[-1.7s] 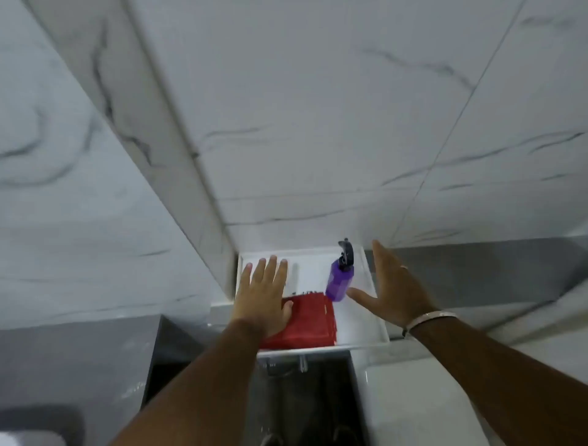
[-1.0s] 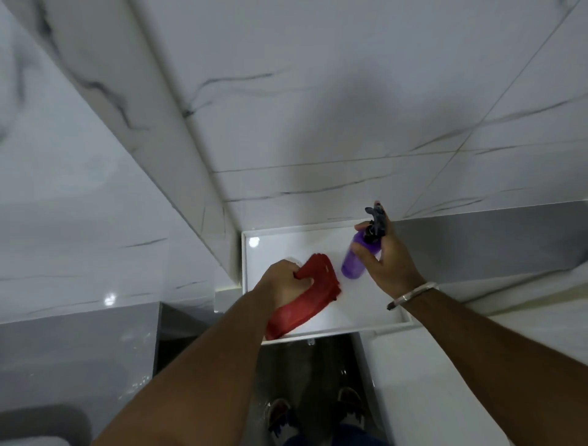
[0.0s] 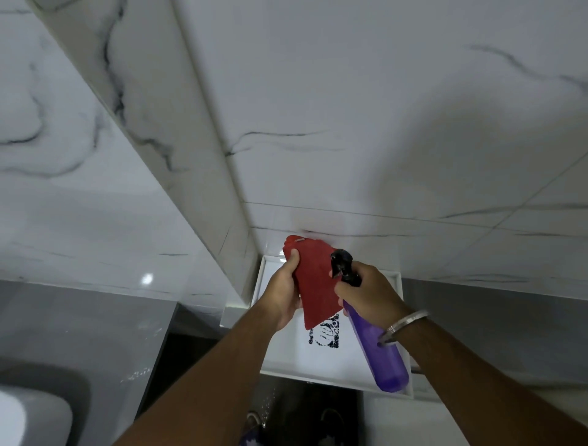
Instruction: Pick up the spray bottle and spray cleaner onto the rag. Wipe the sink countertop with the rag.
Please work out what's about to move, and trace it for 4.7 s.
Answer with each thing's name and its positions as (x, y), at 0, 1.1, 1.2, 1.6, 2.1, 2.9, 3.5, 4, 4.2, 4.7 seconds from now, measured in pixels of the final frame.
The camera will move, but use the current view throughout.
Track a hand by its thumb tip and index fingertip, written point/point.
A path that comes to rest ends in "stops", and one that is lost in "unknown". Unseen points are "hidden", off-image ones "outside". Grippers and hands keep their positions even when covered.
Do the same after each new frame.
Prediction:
red rag: (315, 279) (304, 281) (304, 281) (307, 283) (305, 288) (305, 284) (289, 300) (245, 336) (149, 372) (103, 341)
purple spray bottle: (371, 331) (367, 370) (369, 372) (381, 381) (374, 344) (386, 363) (373, 303) (369, 303) (369, 303) hidden
left hand: (296, 249)/(319, 259) (289, 246)/(311, 259) (288, 246)/(310, 258) (287, 247)/(309, 258) (287, 251)/(313, 264) (283, 248)/(306, 257) (281, 275)/(284, 268) (235, 325)/(237, 315) (144, 346)/(149, 338) (42, 378)/(40, 355)
right hand: (339, 287)/(332, 284) (329, 317)/(332, 320) (334, 321)/(335, 324) (338, 332)/(340, 331) (325, 297)/(329, 294) (333, 312)/(345, 311) (358, 291)/(380, 271) (288, 384)/(302, 332) (161, 394)/(167, 337) (128, 324)/(126, 316)

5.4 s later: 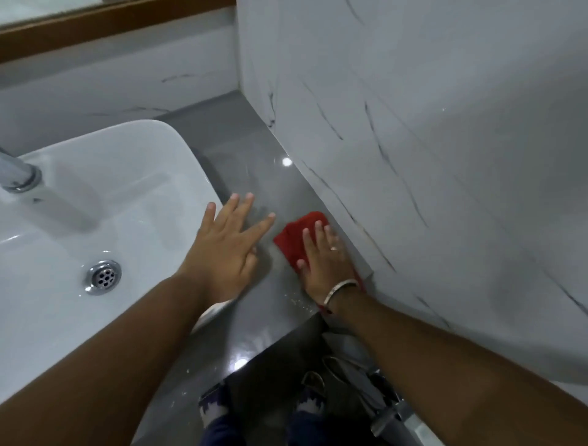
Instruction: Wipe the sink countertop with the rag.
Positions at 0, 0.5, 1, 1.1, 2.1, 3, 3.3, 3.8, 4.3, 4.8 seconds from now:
red rag: (306, 244) (280, 295) (292, 270) (262, 318) (237, 320) (136, 419) (273, 297) (307, 272) (126, 422) outside
left hand: (255, 245)/(272, 208) (253, 245)/(277, 210) (255, 247)/(273, 207) (256, 247)/(268, 204) (14, 380)/outside outside outside outside outside outside
right hand: (293, 273)/(298, 237) (267, 313)/(267, 277) (262, 294)/(268, 258) (255, 339)/(248, 298) (226, 343)/(244, 302) (160, 439)/(140, 391) (250, 304)/(275, 275) (316, 288)/(319, 258) outside/(125, 412) outside/(56, 437)

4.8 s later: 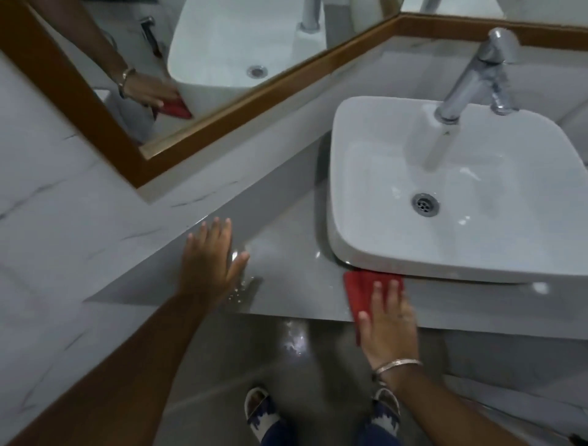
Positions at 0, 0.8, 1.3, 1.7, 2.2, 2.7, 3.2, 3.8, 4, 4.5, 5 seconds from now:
red rag: (370, 296) (315, 276) (295, 262) (289, 258) (258, 270) (263, 242) (231, 236) (259, 246) (212, 241) (139, 288) (207, 265)
left hand: (247, 252)/(226, 228) (214, 257)/(197, 239) (209, 258)/(199, 237) (179, 284)/(166, 255) (185, 313)/(165, 261) (185, 316)/(165, 261) (183, 315)/(162, 260) (131, 257)/(104, 216) (29, 194)/outside (30, 191)/outside (32, 195)/outside
right hand: (354, 314)/(371, 285) (314, 284)/(324, 256) (292, 275)/(305, 247) (291, 275)/(297, 245) (265, 272)/(264, 242) (263, 253)/(270, 225) (225, 251)/(228, 222) (254, 262)/(254, 233) (192, 270)/(193, 240) (130, 309)/(136, 270) (166, 279)/(200, 245)

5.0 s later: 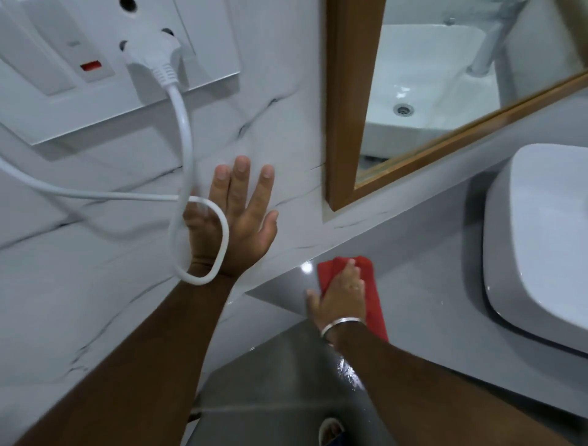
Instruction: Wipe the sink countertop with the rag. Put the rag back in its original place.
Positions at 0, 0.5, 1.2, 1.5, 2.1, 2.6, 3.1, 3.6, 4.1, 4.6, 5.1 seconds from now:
red rag: (352, 287) (453, 327) (507, 362) outside outside outside outside (479, 351) (405, 325) (434, 360) outside
left hand: (267, 206)/(260, 166) (356, 297)/(351, 259) (448, 313)/(425, 281) (454, 317)/(431, 284) outside outside outside (413, 324)/(391, 294) (373, 302)/(358, 280) (423, 340)/(423, 320) outside
right hand: (314, 291)/(346, 266) (436, 343)/(448, 312) (508, 395)/(517, 356) outside outside outside outside (474, 375)/(483, 337) (411, 351)/(411, 311) (455, 375)/(480, 383) outside

